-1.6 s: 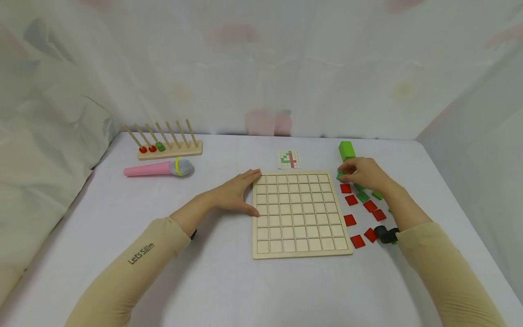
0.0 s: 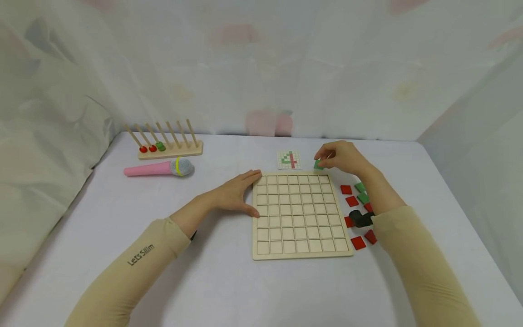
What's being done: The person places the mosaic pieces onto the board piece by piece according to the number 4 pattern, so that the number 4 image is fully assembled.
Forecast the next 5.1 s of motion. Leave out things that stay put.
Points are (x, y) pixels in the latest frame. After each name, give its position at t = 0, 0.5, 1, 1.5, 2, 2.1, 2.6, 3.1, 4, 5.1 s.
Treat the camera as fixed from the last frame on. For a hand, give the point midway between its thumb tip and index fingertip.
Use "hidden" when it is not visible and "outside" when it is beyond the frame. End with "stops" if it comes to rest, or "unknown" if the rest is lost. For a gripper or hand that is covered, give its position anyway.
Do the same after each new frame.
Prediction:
green square mosaic tile: (319, 165) (302, 175) (304, 179) stops
right hand: (312, 162) (296, 171) (298, 174) (298, 176) (298, 176) (298, 177) (297, 177) (305, 171) (352, 170) (357, 186)

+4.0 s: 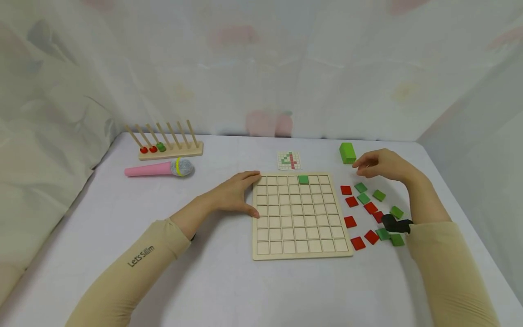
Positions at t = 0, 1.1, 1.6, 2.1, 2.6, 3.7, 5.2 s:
green square mosaic tile: (360, 187) (360, 187) (361, 187) (361, 186) (362, 186) (316, 180) (294, 186)
right hand: (352, 170) (357, 187) (355, 190) (355, 189) (356, 187) (310, 179) (287, 183)

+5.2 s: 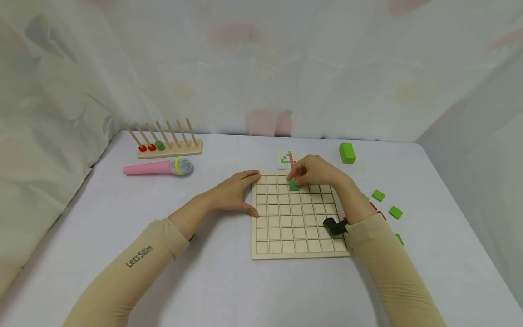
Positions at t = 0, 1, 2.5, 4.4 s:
right hand: (287, 183) (287, 186) (307, 173) (373, 196)

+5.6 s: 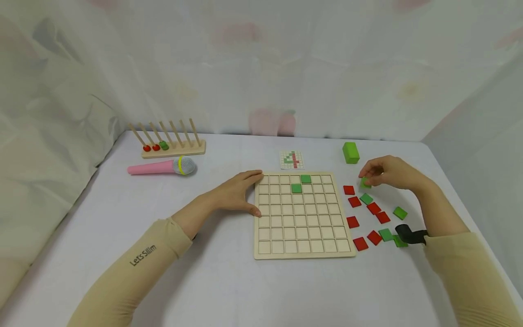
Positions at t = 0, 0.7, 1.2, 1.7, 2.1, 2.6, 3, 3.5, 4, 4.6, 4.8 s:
lime green square mosaic tile: (365, 183) (316, 182) (295, 185) (287, 196) stops
right hand: (358, 182) (309, 181) (288, 183) (280, 193) (280, 196) (279, 197) (279, 197) (281, 189) (307, 179) (354, 181) (368, 185)

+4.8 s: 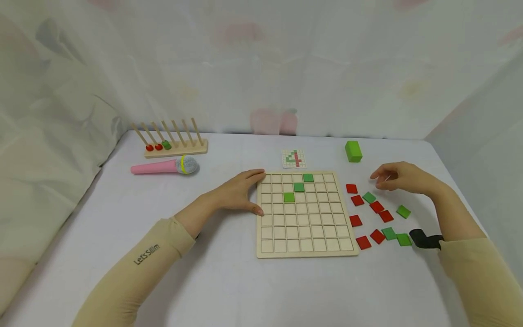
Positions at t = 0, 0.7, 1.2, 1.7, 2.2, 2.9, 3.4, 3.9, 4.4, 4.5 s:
lime green square mosaic tile: (404, 212) (404, 212) (404, 212) (403, 211) (403, 203) (352, 185) (308, 192) (282, 197) (276, 199) (276, 201)
right hand: (370, 183) (399, 206) (399, 211) (399, 213) (401, 206) (348, 187) (302, 193) (276, 196) (270, 199) (270, 200)

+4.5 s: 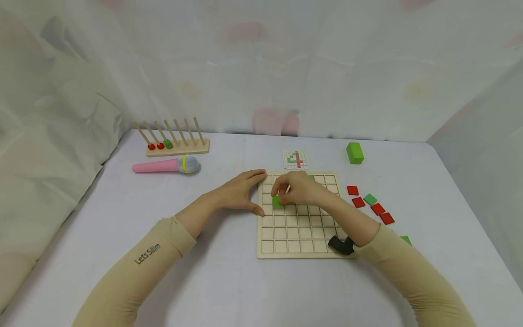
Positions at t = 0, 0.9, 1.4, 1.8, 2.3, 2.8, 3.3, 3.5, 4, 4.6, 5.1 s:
right hand: (271, 200) (273, 208) (273, 208) (272, 208) (285, 191) (325, 174) (356, 183) (362, 189) (367, 198) stops

